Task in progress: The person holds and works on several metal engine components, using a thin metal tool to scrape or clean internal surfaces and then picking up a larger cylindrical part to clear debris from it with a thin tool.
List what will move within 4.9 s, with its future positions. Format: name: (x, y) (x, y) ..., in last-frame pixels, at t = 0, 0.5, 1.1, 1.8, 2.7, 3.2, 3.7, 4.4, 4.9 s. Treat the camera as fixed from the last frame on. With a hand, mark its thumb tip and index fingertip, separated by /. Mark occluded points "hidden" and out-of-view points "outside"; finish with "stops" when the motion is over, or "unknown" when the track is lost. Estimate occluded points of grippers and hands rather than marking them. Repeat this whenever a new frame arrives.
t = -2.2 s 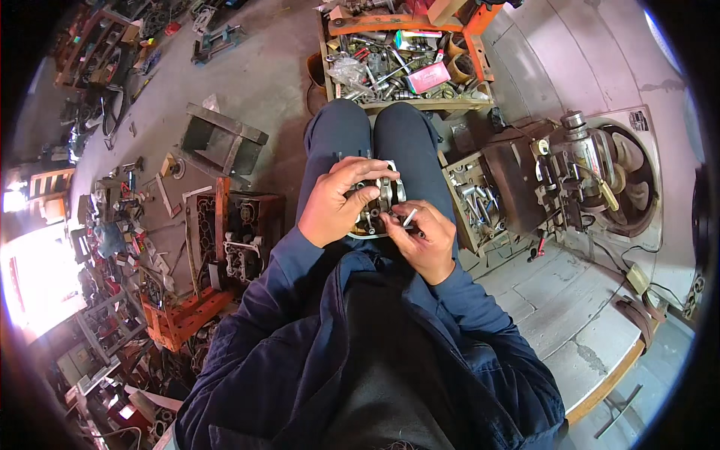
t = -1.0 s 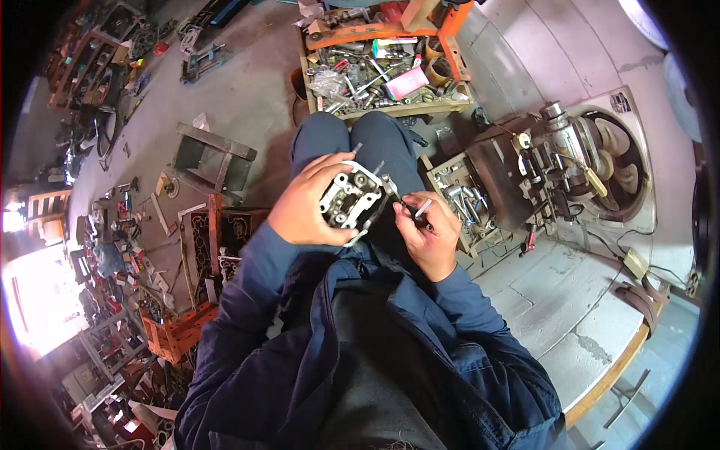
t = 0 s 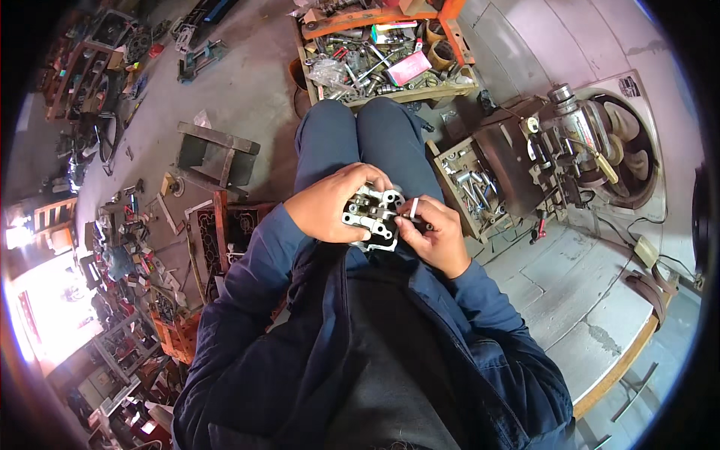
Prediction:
small aluminium cylinder head: (372, 216) (374, 220) (372, 199) (373, 199) (372, 206) (371, 221) stops
thin steel rocker shaft: (421, 225) (414, 228) hidden hidden (397, 197) (394, 212) (394, 218) (395, 217) (388, 217)
white cigarette: (414, 208) (397, 212) (414, 204) (435, 194) (431, 196) (425, 207) (421, 212) (422, 219) (414, 218)
left hand: (366, 229)/(384, 193) (366, 216)/(370, 209) (364, 207)/(356, 192) (362, 179)/(358, 178) (364, 190)/(372, 168) (364, 214)/(361, 186) (366, 222)/(363, 197) (366, 199)/(366, 196) (359, 197)/(359, 194)
right hand: (400, 221)/(402, 210) (395, 225)/(400, 212) (440, 190)/(433, 186) (426, 210)/(419, 209) (410, 205)/(409, 199) (410, 216)/(410, 206) (405, 222)/(407, 216) (405, 223)/(405, 214) (398, 224)/(397, 216)

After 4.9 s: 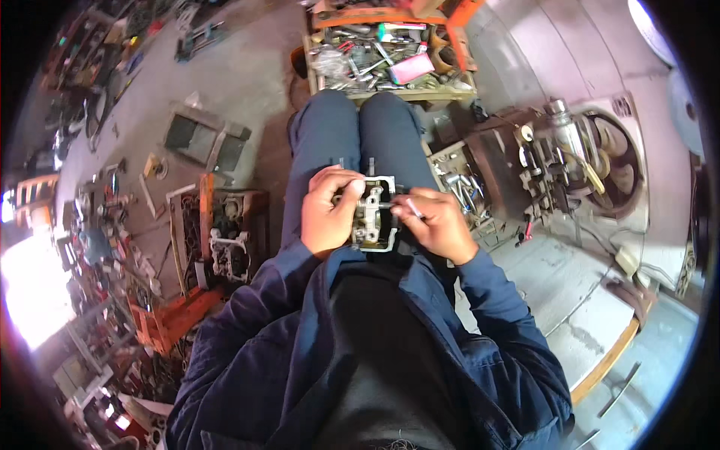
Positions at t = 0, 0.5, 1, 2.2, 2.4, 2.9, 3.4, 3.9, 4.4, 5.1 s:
thin steel rocker shaft: (387, 206) (379, 201) (391, 205) (404, 201) stops
white cigarette: (413, 208) (454, 172) hidden (528, 207) (493, 200) (493, 208) (493, 215) (500, 212) (498, 214) (486, 215)
thick steel rod: hidden hidden hidden (484, 199) (449, 202) (483, 202) (450, 210) (456, 204) (452, 205) (442, 207)
left hand: (358, 184)/(357, 182) (338, 179)/(342, 179) (352, 177)/(359, 177) (367, 176)/(369, 175) stops
right hand: (396, 213)/(396, 205) (442, 184)/(442, 177) (465, 193)/(470, 188) (518, 197)/(499, 193) (491, 192)/(470, 195) (508, 203)/(488, 200) (492, 204)/(473, 202) (495, 201)/(476, 200) (491, 201)/(477, 202) (485, 204)/(467, 201)

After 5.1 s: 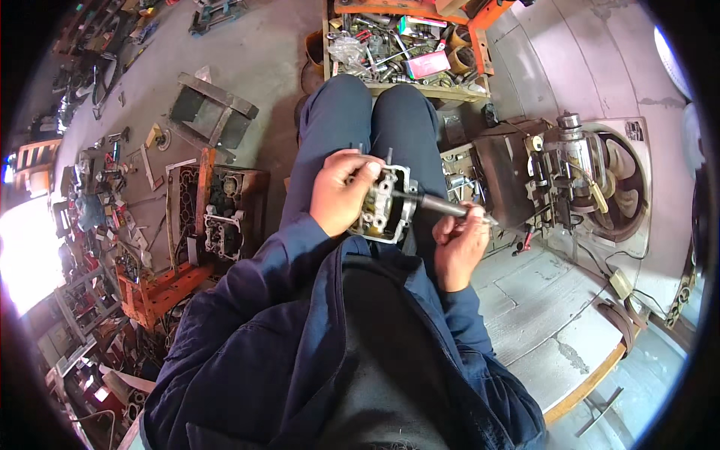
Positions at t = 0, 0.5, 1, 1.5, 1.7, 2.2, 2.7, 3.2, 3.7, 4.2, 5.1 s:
white cigarette: (491, 220) (517, 218) (479, 212) (519, 218) hidden hidden hidden hidden hidden hidden hidden
thick steel rod: (447, 207) (481, 201) (433, 201) (484, 199) (493, 211) hidden hidden hidden hidden hidden hidden
left hand: (371, 166)/(375, 165) (370, 168)/(374, 166) (359, 164)/(374, 168) (362, 166)/(371, 165) (369, 164)/(375, 163) (367, 174)/(380, 172) (365, 166)/(381, 174) (376, 169)/(388, 174) stops
right hand: (491, 209)/(472, 204) (512, 205)/(491, 203) (479, 199)/(460, 199) (512, 203)/(491, 196) (525, 205)/(503, 203) (469, 197)/(468, 198) (475, 191)/(484, 190) (405, 204)/(413, 193) (408, 205)/(411, 194) (402, 203)/(412, 200) (401, 196)/(415, 201)

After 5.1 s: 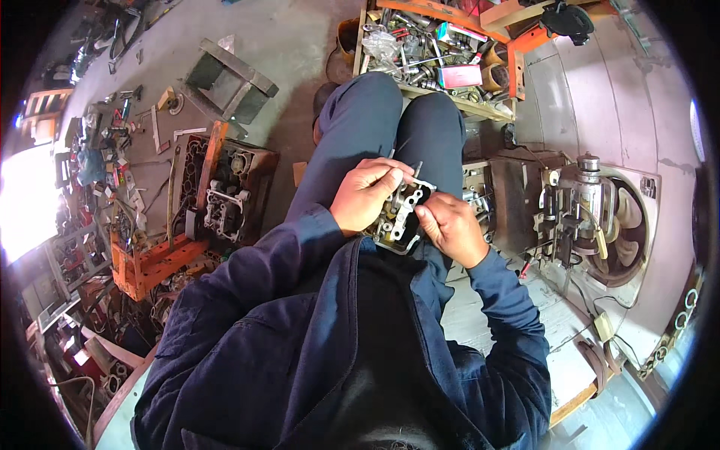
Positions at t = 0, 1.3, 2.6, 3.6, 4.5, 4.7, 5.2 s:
small aluminium cylinder head: (401, 215) (395, 193) (389, 190) (391, 171) (385, 163) (384, 163) (402, 169)
left hand: (398, 175)/(408, 182) (424, 175)/(428, 172) (393, 156)/(403, 134) (359, 160)/(365, 133) (349, 151)/(356, 121) (348, 146)/(358, 122) (376, 174)/(388, 114)
right hand: (416, 211)/(429, 217) (404, 212)/(408, 212) (414, 205)/(407, 214) (419, 185)/(440, 159) (426, 168)/(436, 154) (424, 168)/(434, 155) (421, 168)/(428, 159)

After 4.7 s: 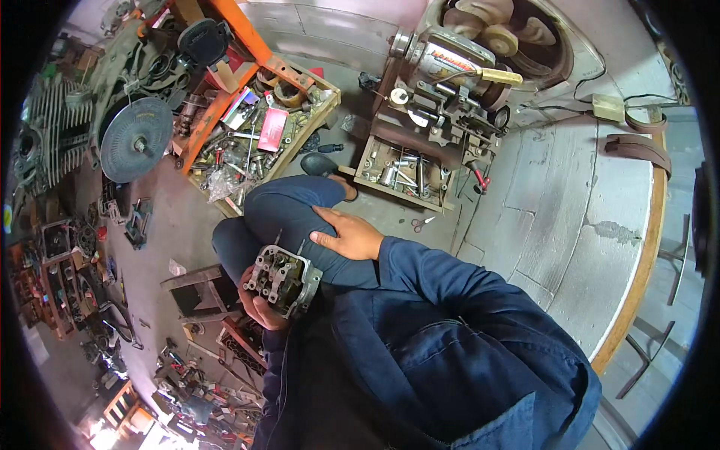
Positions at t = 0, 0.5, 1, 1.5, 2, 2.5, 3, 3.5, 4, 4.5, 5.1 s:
small aluminium cylinder head: (282, 281) (288, 278) (253, 237) (236, 197) (222, 193) stops
short steel camshaft with bearings: hidden hidden hidden hidden hidden hidden (271, 159) (217, 199) (211, 240) hidden hidden
left hand: (255, 301)/(254, 268) (291, 285)/(251, 255) (250, 232)/(235, 223) (243, 196)/(216, 191) (274, 172)/(277, 156) (286, 163)/(280, 158) (264, 165)/(269, 157) (202, 205)/(213, 184) (198, 242)/(207, 222) (258, 173)/(262, 178) (272, 165)/(269, 161)
right hand: (315, 237)/(320, 207) (316, 237)/(323, 211) (384, 187)/(385, 183) (393, 174)/(411, 164) (391, 181)/(407, 172) (394, 184)/(408, 172) (404, 184)/(414, 174) (407, 186)/(417, 176) (407, 186)/(417, 177) (424, 213)/(429, 211) (432, 231)/(430, 233)

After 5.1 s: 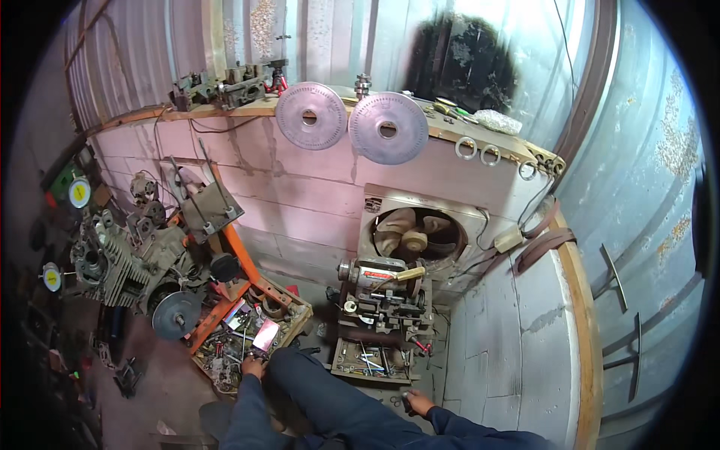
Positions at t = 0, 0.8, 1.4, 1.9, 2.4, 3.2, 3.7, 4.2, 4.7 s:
short steel camshaft with bearings: hidden hidden hidden hidden (268, 410) (251, 399) (249, 405) stops
shiny aluminium cylindrical sleeve: hidden hidden hidden (270, 322) (268, 365) (232, 367) (224, 390) (227, 402) (230, 411)
left hand: (260, 360)/(256, 357) (264, 403)/(262, 397) (260, 405)/(256, 399) (297, 374)/(234, 321) (291, 413)/(278, 394) (277, 403)/(268, 387) (275, 407)/(262, 382) (285, 414)/(263, 377) (288, 409)/(251, 369)
right hand: (404, 396)/(403, 398) (424, 25)/(427, 25) unknown

